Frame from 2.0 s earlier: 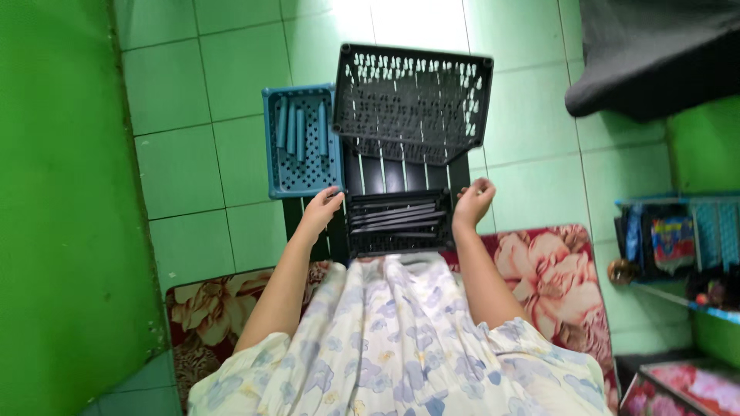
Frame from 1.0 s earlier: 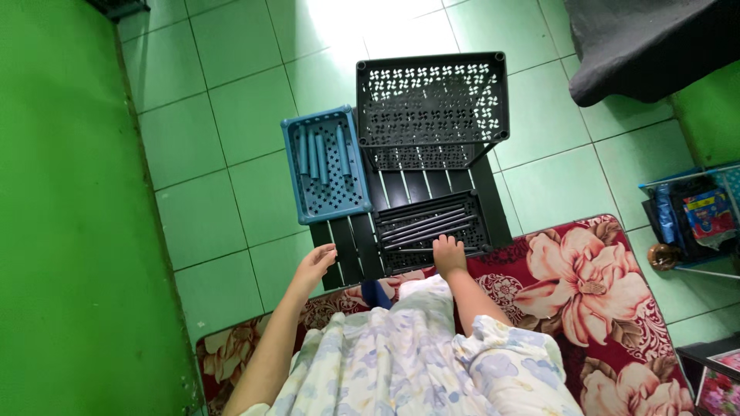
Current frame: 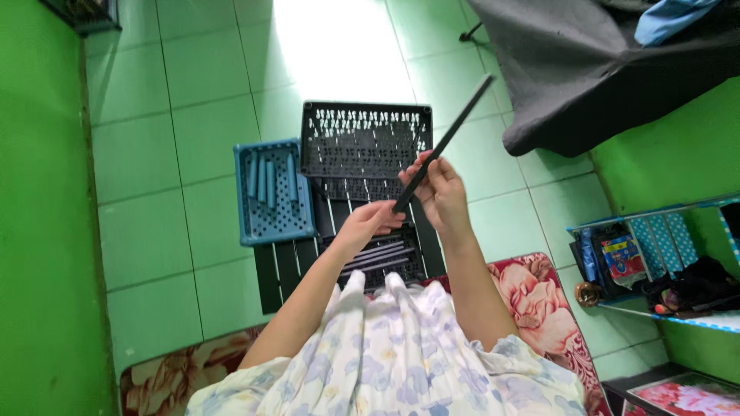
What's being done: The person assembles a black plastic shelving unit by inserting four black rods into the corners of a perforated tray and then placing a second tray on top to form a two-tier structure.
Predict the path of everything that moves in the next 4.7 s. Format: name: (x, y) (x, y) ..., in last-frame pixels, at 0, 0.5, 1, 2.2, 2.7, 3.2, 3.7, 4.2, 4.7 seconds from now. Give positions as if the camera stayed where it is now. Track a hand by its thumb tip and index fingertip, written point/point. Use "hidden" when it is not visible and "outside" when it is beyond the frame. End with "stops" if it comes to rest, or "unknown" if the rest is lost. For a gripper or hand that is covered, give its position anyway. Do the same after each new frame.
black plastic rod: (443, 143) (434, 163) (454, 189) (444, 159) (444, 150) (453, 154) (451, 154) stops
left hand: (387, 209)/(397, 205) (387, 220)/(390, 216) (391, 218)/(393, 212) (360, 198)/(350, 172) (359, 199)/(351, 170) stops
right hand: (434, 161)/(423, 157) (419, 186)/(420, 168) (454, 177)/(456, 162) (431, 168)/(438, 163) (430, 166)/(437, 151) (454, 127)/(453, 149) (447, 131)/(451, 149) (460, 123)/(455, 145) (450, 123)/(452, 146)

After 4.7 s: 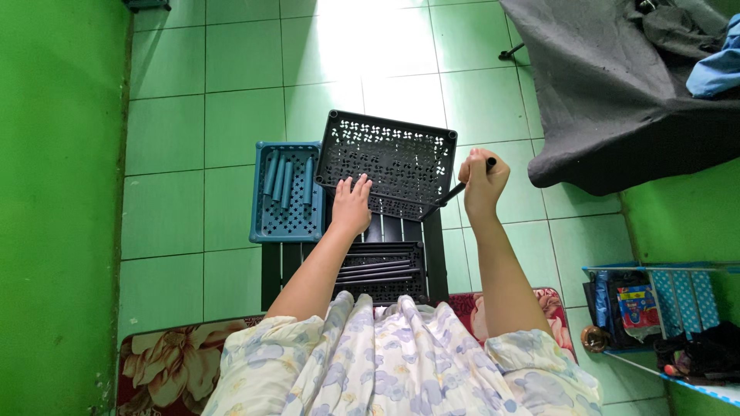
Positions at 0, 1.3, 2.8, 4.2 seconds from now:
black plastic rod: (467, 183) (470, 183) (468, 184) (514, 189)
left hand: (366, 209)/(368, 179) (367, 211)/(369, 179) (367, 210)/(368, 179) (301, 317)/(298, 296)
right hand: (476, 151)/(475, 175) (464, 157)/(471, 179) (461, 157)/(464, 178) (404, 291)/(404, 285)

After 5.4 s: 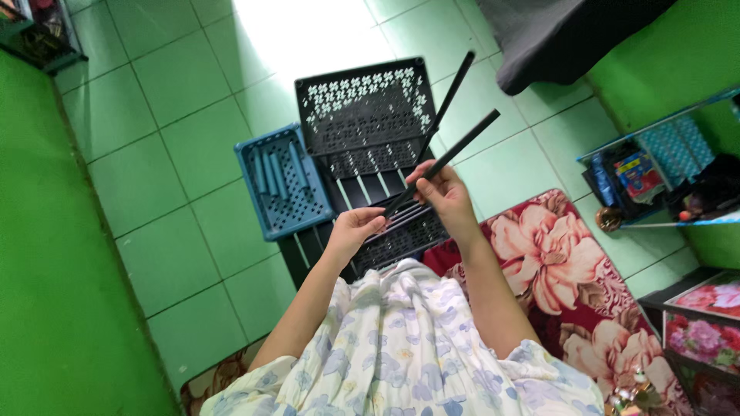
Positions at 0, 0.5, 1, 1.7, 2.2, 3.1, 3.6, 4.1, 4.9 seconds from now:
black plastic rod: (441, 164) (563, 89) (476, 19) (455, 10) (444, 12) (434, 12) (439, 9) outside outside
left hand: (383, 219)/(388, 211) (389, 183)/(380, 142) (387, 169)/(374, 135) stops
right hand: (420, 181)/(419, 172) (529, 81)/(530, 83) (452, 27)/(457, 29) (436, 27)/(440, 25) (434, 34)/(437, 31) outside/(431, 12) outside/(437, 19) outside outside/(441, 3)

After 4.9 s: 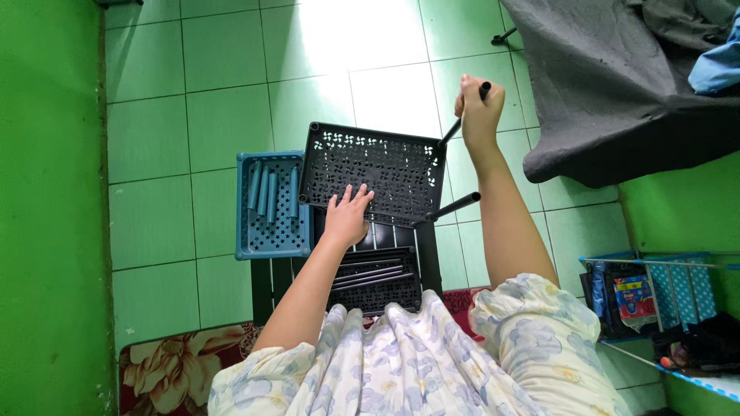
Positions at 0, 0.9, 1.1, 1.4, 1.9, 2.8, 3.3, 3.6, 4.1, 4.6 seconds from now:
black plastic rod: (465, 116) (458, 144) stops
black plastic rod: hidden hidden hidden hidden (386, 278) (375, 285) (376, 297) (378, 288) (360, 281) (355, 247)
left hand: (364, 225)/(371, 192) (366, 232)/(366, 193) (351, 246)/(351, 210) (308, 266)/(306, 243) (277, 316)/(278, 291) (282, 299)/(285, 279) (295, 291)/(297, 274) (300, 291)/(302, 275) (308, 281)/(310, 268) (354, 260)/(362, 238)
right hand: (465, 76)/(465, 105) (496, 164)/(510, 158) (465, 231)/(472, 225) (401, 301)/(401, 291) (382, 290)/(383, 280) (378, 297)/(380, 299) (382, 313)/(380, 308) (383, 305)/(376, 297) (369, 304)/(355, 295) (359, 284)/(362, 287)

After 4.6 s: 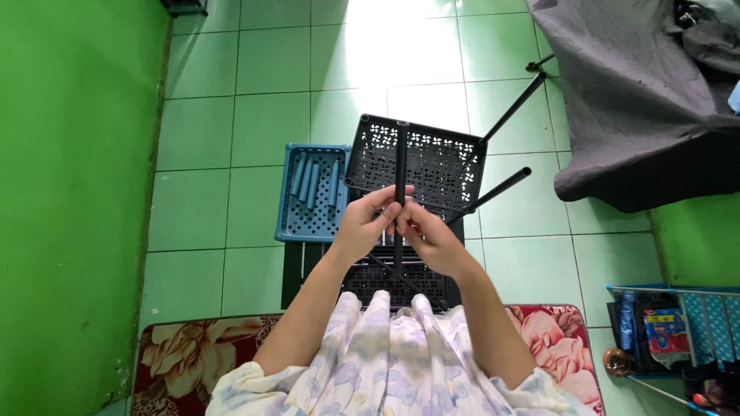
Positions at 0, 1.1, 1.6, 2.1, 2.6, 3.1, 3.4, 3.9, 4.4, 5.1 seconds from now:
black plastic rod: (400, 196) (318, 166) (324, 167) (320, 163) (320, 163) (322, 143) (321, 147) (319, 146) (321, 149) (326, 146)
left hand: (398, 207)/(407, 191) (306, 166)/(306, 155) (312, 164)/(305, 156) (324, 167)/(322, 160) (328, 166)/(325, 161) (327, 150)/(328, 144) (331, 138)/(331, 143) (327, 136)/(329, 159) (330, 132)/(326, 144) (335, 127)/(333, 154)
right hand: (400, 231)/(403, 232) (413, 213)/(416, 187) (405, 209)/(409, 190) (411, 210)/(413, 186) stops

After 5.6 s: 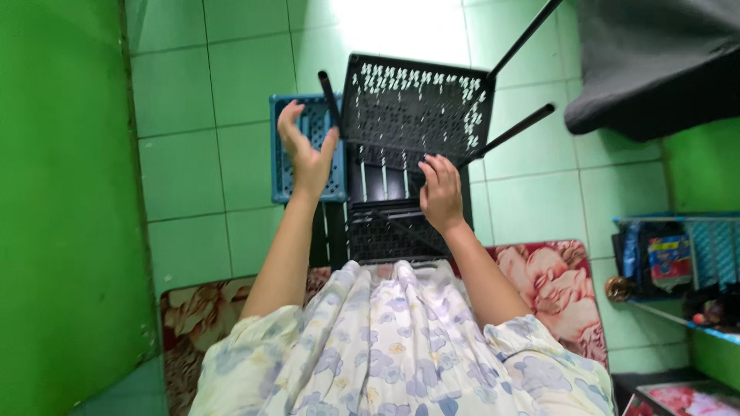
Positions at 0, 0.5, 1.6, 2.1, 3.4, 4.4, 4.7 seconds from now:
black plastic rod: (416, 236) (416, 236) (396, 216) (370, 229) (324, 14) outside outside
left hand: (335, 131)/(301, 112) (317, 233)/(296, 213) (338, 242)/(343, 232) (331, 242)/(331, 228) (344, 33)/(339, 34) outside outside/(349, 22)
right hand: (427, 185)/(423, 165) (414, 244)/(414, 237) (399, 215)/(413, 205) (398, 218)/(442, 198) (407, 160)/(415, 129) (410, 155)/(410, 132) (411, 153)/(410, 131)

